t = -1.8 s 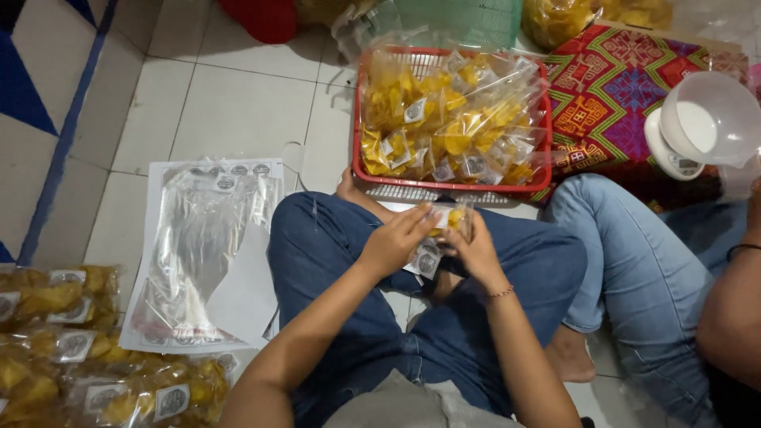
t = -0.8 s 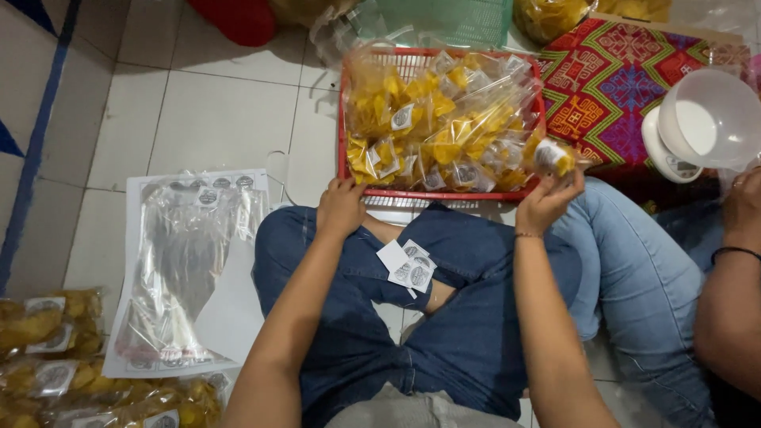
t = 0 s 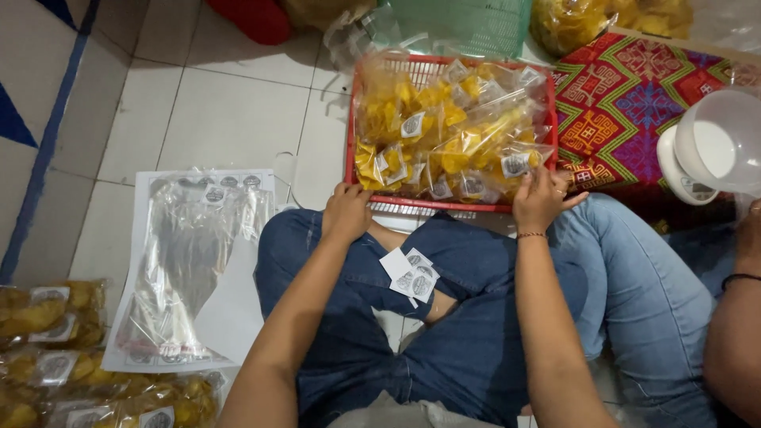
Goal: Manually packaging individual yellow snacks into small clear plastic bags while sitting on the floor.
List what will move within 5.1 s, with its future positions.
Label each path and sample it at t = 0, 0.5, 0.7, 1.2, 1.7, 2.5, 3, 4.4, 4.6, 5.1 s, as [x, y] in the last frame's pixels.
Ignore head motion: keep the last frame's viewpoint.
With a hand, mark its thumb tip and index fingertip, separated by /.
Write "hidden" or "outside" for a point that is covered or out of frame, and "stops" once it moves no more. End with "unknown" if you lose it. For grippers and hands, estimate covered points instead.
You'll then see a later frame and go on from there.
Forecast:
clear bag of yellow snacks: [523, 164] [537, 169] [520, 168] [514, 177] [506, 162] stops
clear bag of yellow snacks: hidden hidden hidden hidden hidden hidden [489, 139] [414, 258] [412, 256] [418, 252]
left hand: [366, 209]/[370, 193] [366, 209]/[369, 193] [366, 209]/[369, 193] [361, 208]/[364, 194] [217, 247]/[210, 233] [382, 260]/[388, 233] [390, 268]/[397, 235] [412, 279]/[413, 235] [408, 277]/[407, 235] [418, 296]/[406, 247]
right hand: [528, 173]/[536, 167] [555, 179]/[567, 170] [530, 186]/[535, 169] [521, 197]/[566, 182] [426, 257]/[437, 238] [398, 277]/[419, 240] [471, 144]/[494, 143] [438, 254]/[438, 247] [449, 245]/[444, 240] [416, 267]/[446, 227]

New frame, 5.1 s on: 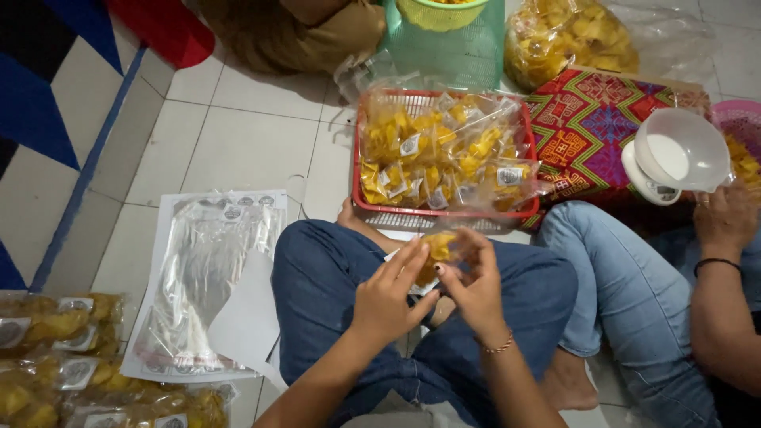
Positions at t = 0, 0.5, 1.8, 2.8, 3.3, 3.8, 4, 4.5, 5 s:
clear bag of yellow snacks: [438, 252] [429, 265] [351, 251] [369, 248] [410, 257] [422, 254] [424, 255] [424, 248] [431, 246]
white paper logo label: hidden hidden [425, 274] [482, 228] [516, 225] [481, 237] [471, 243] [466, 241] [460, 242]
left hand: [440, 292]/[428, 246] [423, 299]/[426, 254] [365, 257]/[352, 240] [379, 267]/[369, 242] [403, 289]/[402, 247] [402, 288]/[404, 241] [404, 287]/[409, 241] [398, 275]/[402, 233] [407, 272]/[411, 229]
right hand: [435, 267]/[461, 230] [443, 283]/[447, 235] [434, 265]/[432, 261] [489, 218]/[487, 207] [528, 231]/[539, 217] [498, 234]/[499, 225] [488, 234]/[485, 229] [499, 248]/[488, 240] [488, 257]/[490, 264]

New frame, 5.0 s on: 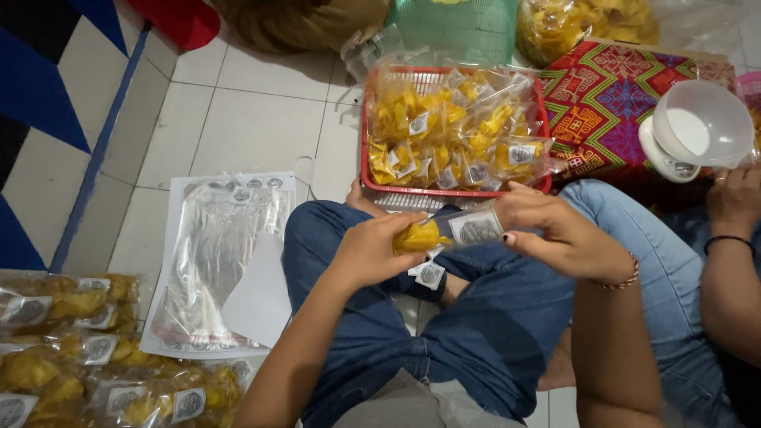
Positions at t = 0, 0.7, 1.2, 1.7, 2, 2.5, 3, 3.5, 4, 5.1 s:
clear bag of yellow snacks: [442, 232] [450, 214] [446, 206] [442, 202] [442, 202] [444, 205] [437, 207] [436, 202] [437, 206] [434, 213]
white paper logo label: [474, 227] [479, 205] [471, 197] [468, 196] [464, 194] [467, 197] [476, 193] [476, 193] [478, 198] [467, 204]
left hand: [418, 260]/[422, 214] [434, 245]/[434, 206] [430, 237]/[433, 192] [428, 232]/[429, 193] [426, 231]/[429, 194] [427, 232]/[432, 194] [403, 250]/[411, 192] [401, 237]/[382, 194] [407, 231]/[390, 205] [423, 236]/[400, 208]
right hand: [504, 243]/[507, 250] [492, 213]/[482, 195] [498, 194]/[484, 179] [490, 196]/[482, 186] [492, 186]/[477, 175] [489, 190]/[476, 179] [491, 190]/[488, 174] [503, 183]/[491, 175] [502, 194]/[501, 182] [489, 198]/[496, 195]

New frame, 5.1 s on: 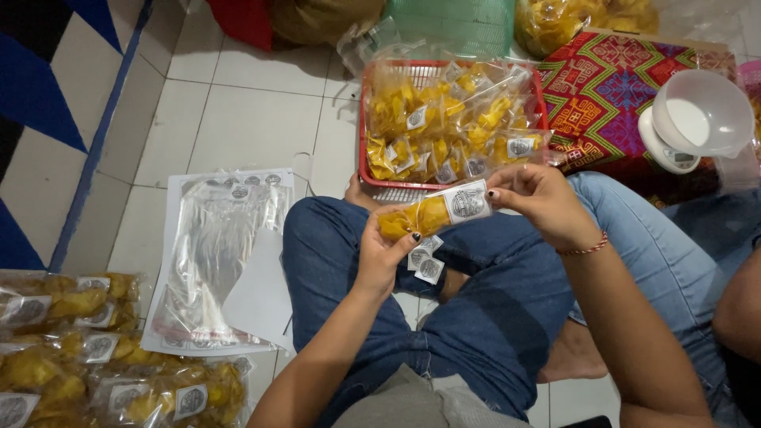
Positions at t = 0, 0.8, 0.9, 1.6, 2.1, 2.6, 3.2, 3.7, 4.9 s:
clear bag of yellow snacks: [434, 212] [432, 213] [431, 213] [430, 215] [427, 216] [427, 226] [449, 252] [455, 264] [448, 244]
white paper logo label: [467, 202] [459, 204] [457, 205] [449, 209] [446, 212] [432, 224] [439, 251] [437, 258] [438, 239]
left hand: [423, 235]/[400, 207] [426, 235]/[404, 205] [426, 236]/[404, 206] [426, 237]/[404, 207] [424, 238]/[402, 210] [399, 247]/[387, 218] [408, 251]/[411, 232] [412, 253]/[426, 241] [447, 248]/[444, 239]
right hand: [490, 196]/[496, 193] [477, 205]/[483, 176] [476, 204]/[481, 177] [470, 213]/[473, 183] [473, 206]/[473, 185] [537, 196]/[533, 190] [543, 257]/[509, 229] [510, 276]/[482, 233] [488, 227]/[484, 224]

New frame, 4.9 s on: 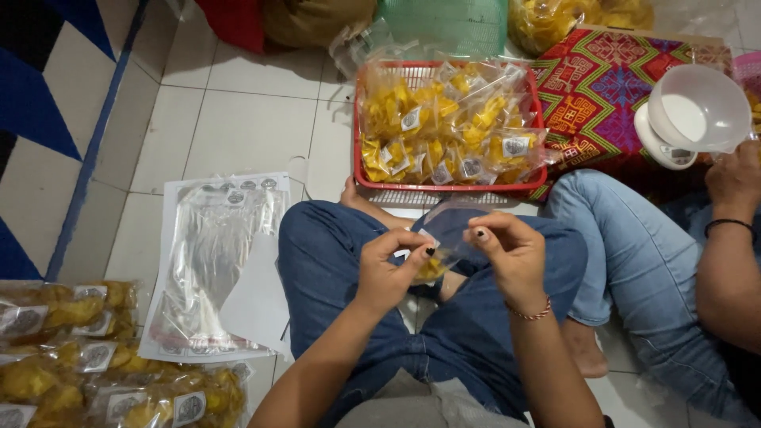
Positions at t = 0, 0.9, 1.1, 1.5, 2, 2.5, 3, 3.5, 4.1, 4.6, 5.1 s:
clear bag of yellow snacks: [438, 246] [452, 243] [461, 259] [468, 267] [460, 268] [455, 268] [459, 261] [462, 266] [455, 259] [450, 278] [454, 270]
left hand: [436, 249]/[433, 241] [470, 254]/[475, 249] [471, 242]/[475, 234] [469, 235]/[469, 237] [473, 237]/[474, 232] [459, 235]/[461, 239] [465, 238]/[464, 241] [475, 243]/[464, 248] [402, 215]/[404, 212] [467, 247]/[468, 241] [471, 247]/[469, 242]
right hand: [476, 228]/[472, 225] [472, 239]/[471, 235] [470, 248]/[467, 242] [479, 250]/[462, 244] [479, 247]/[470, 246] [466, 245]/[460, 248] [472, 249]/[459, 240] [472, 252]/[464, 250] [490, 241]/[481, 240] [478, 251]/[465, 247] [474, 256]/[464, 252]

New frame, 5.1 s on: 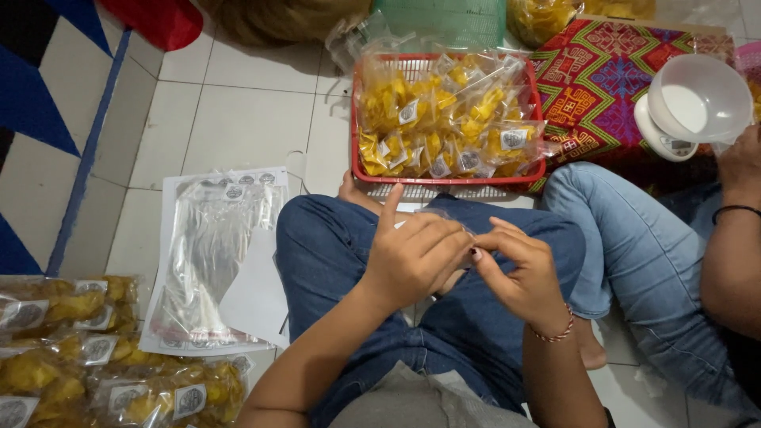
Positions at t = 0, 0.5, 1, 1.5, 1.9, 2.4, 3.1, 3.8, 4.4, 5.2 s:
clear bag of yellow snacks: [454, 264] [451, 269] [447, 270] [451, 244] [447, 256] [452, 255] [459, 225] [430, 239] [440, 234] [454, 255]
left hand: [472, 240]/[470, 236] [469, 244]/[466, 236] [450, 230]/[450, 227] [379, 198]/[381, 199] [358, 197]/[362, 197] [312, 185]/[315, 185] [308, 216]/[291, 186] [430, 223]/[426, 209] [432, 235]/[427, 210] [430, 211]/[442, 201]
right hand: [475, 250]/[464, 246] [471, 253]/[463, 247] [476, 251]/[464, 249] [485, 235]/[474, 236] [484, 236]/[472, 237] [497, 232]/[488, 233] [527, 205]/[514, 207] [462, 240]/[466, 216] [473, 224]/[474, 224] [500, 224]/[504, 209]

